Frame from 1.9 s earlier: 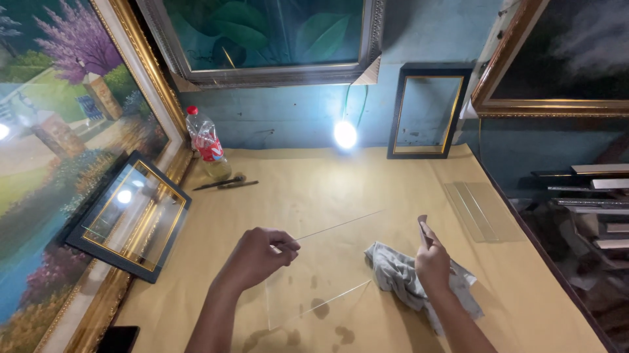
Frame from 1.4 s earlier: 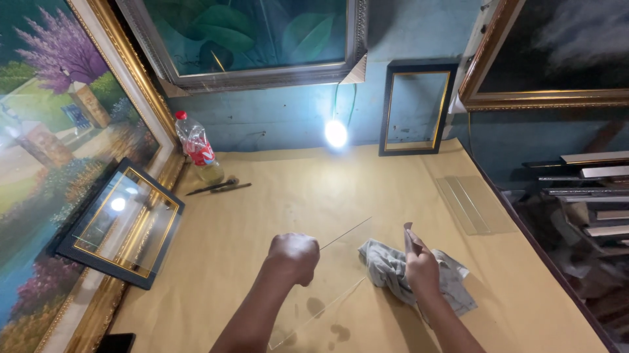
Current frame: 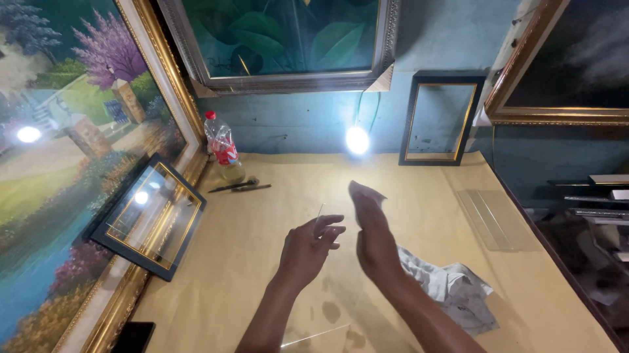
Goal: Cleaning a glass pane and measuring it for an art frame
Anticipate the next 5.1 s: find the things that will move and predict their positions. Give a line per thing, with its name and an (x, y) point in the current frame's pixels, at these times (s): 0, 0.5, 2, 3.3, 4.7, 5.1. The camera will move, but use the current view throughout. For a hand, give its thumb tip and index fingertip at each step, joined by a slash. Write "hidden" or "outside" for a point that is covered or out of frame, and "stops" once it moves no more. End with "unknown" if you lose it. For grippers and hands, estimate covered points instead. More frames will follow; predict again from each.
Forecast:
clear glass pane: (327, 270) (329, 266) (344, 257) (352, 256) stops
folded piece of sandpaper: (366, 196) (326, 199) (372, 186) (405, 184) (395, 182) (388, 184)
left hand: (335, 232)/(341, 218) (323, 243)/(320, 247) (337, 230)/(341, 216) (347, 232)/(352, 223) (349, 231)/(354, 222) (351, 230)/(356, 219)
right hand: (367, 229)/(352, 191) (340, 235)/(320, 202) (374, 220)/(354, 185) (415, 221)/(391, 174) (403, 207)/(380, 177) (380, 196)/(380, 176)

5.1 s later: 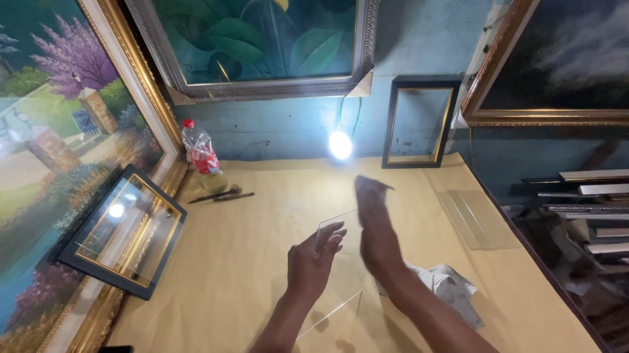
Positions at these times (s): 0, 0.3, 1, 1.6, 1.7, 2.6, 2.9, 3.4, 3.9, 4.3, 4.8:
clear glass pane: (341, 262) (340, 263) (339, 262) (337, 263) (336, 263) (336, 264) (332, 269) (335, 274) (354, 255) (331, 263) (324, 264)
folded piece of sandpaper: (371, 189) (377, 189) (373, 194) (349, 203) (384, 188) (303, 214) (423, 184) (394, 225) (405, 210) (379, 214) (364, 211)
left hand: (337, 237)/(341, 225) (334, 237)/(339, 227) (331, 238)/(336, 229) (329, 237)/(334, 229) (329, 238)/(334, 229) (330, 241)/(335, 237) (315, 249)/(319, 246) (301, 254)/(317, 257) (354, 235)/(361, 231) (307, 255)/(314, 247) (300, 255)/(308, 250)
right hand: (365, 201)/(363, 181) (380, 219)/(365, 182) (374, 212)/(359, 192) (366, 234)/(337, 205) (388, 208)/(367, 200) (315, 251)/(288, 225) (418, 229)/(420, 173) (399, 255)/(394, 216) (404, 245)/(392, 204) (379, 232)/(364, 215) (366, 233)/(351, 210)

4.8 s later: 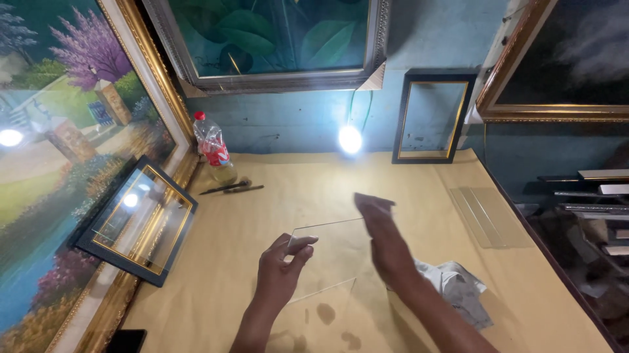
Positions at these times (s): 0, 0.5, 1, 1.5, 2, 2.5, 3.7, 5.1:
clear glass pane: (332, 257) (333, 255) (328, 255) (330, 257) (316, 265) (326, 269) (337, 262) (353, 254)
folded piece of sandpaper: (374, 205) (375, 198) (367, 205) (305, 211) (431, 208) (423, 231) (384, 199) (398, 184)
left hand: (309, 247)/(316, 242) (314, 241)/(322, 233) (308, 243)/(314, 240) (307, 249)/(313, 248) (288, 256)/(289, 248) (294, 257)/(302, 252) (330, 251)/(342, 235) (329, 262)/(331, 257)
right hand: (375, 227)/(360, 204) (372, 221)/(363, 193) (374, 218)/(353, 204) (317, 240)/(283, 205) (435, 226)/(431, 202) (426, 250)/(421, 229) (386, 228)/(372, 198) (411, 212)/(399, 179)

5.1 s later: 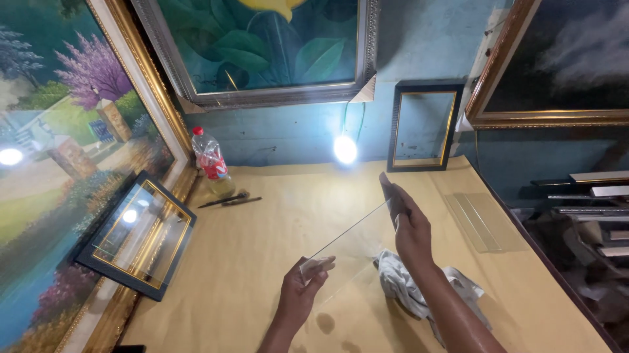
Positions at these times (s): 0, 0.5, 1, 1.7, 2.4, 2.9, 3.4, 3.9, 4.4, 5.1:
clear glass pane: (349, 263) (334, 271) (273, 282) (262, 291) (284, 288) (318, 302) (322, 293) (321, 285) (315, 288) (303, 286)
folded piece of sandpaper: (389, 193) (358, 192) (317, 223) (243, 232) (512, 294) (530, 322) stops
grey-white cloth rag: (421, 289) (421, 289) (421, 289) (421, 289) (421, 289) (439, 285) (331, 274) (360, 268) (338, 274) (355, 264)
left hand: (325, 271)/(327, 267) (288, 295)/(297, 275) (244, 271)/(255, 269) (241, 279)/(247, 280) (232, 264)/(252, 264) (280, 258)/(296, 263) (278, 256)/(288, 247) (270, 251)/(276, 240) (258, 259)/(274, 243) (269, 258)/(268, 247)
right hand: (403, 220)/(390, 188) (372, 231)/(353, 183) (331, 246)/(308, 221) (242, 268)/(233, 239) (505, 307)/(518, 280) (413, 281)/(412, 271) (299, 308)/(289, 275) (326, 276)/(323, 262) (306, 275)/(308, 257) (332, 248)/(333, 235)

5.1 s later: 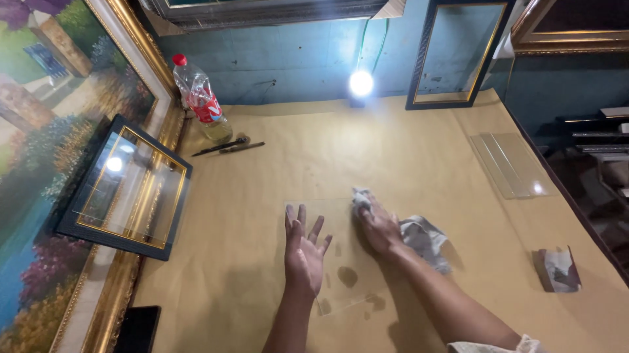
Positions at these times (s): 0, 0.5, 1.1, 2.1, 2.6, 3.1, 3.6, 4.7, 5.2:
clear glass pane: (334, 250) (345, 253) (340, 251) (344, 258) (414, 210) (405, 239) (393, 249) (391, 256) (387, 250)
grey-white cloth rag: (411, 235) (408, 278) (406, 302) (430, 258) (508, 269) (526, 279) (459, 279) (413, 266) (455, 279)
left hand: (295, 222)/(287, 206) (287, 217)/(295, 204) (296, 224)/(296, 210) (311, 232)/(299, 222) (412, 207)/(430, 174) (405, 249)/(400, 251) (356, 236)/(336, 204) (328, 232)/(335, 205) (348, 223)/(341, 210)
right hand: (361, 204)/(357, 188) (361, 259)/(363, 233) (384, 254)/(390, 236) (373, 224)/(373, 202) (530, 219)/(510, 226) (564, 229)/(535, 238) (440, 247)/(420, 244) (368, 212)/(357, 191) (395, 232)/(389, 215)

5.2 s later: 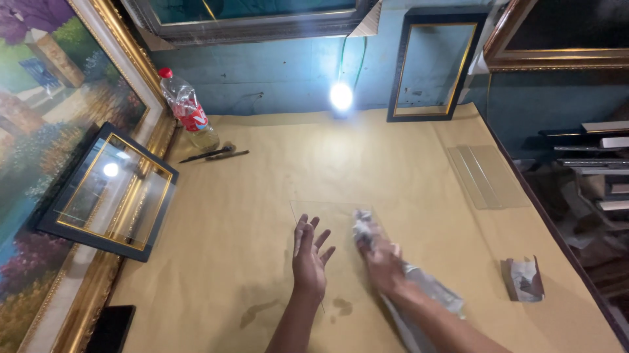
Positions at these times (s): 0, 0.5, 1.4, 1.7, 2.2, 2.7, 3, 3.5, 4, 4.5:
clear glass pane: (346, 253) (342, 254) (344, 261) (346, 262) (337, 260) (341, 261) (335, 264) (343, 257) (368, 255) (366, 262)
grey-white cloth rag: (408, 282) (435, 290) (400, 299) (375, 287) (428, 281) (429, 314) (391, 279) (374, 257) (415, 220) (428, 230)
left hand: (306, 226)/(307, 215) (304, 230)/(305, 216) (306, 233)/(301, 219) (297, 233)/(301, 223) (305, 238)/(298, 225) (295, 240)/(301, 225) (281, 246)/(295, 230) (321, 244)/(310, 221) (345, 246)/(346, 223) (322, 263)/(324, 243)
right hand: (357, 237)/(355, 221) (377, 250)/(382, 229) (361, 244)/(361, 225) (312, 268)/(307, 241) (371, 232)/(375, 219) (369, 288)/(365, 264) (329, 230)/(323, 209) (326, 216)/(324, 194) (379, 182)/(383, 203) (477, 195)/(451, 199)

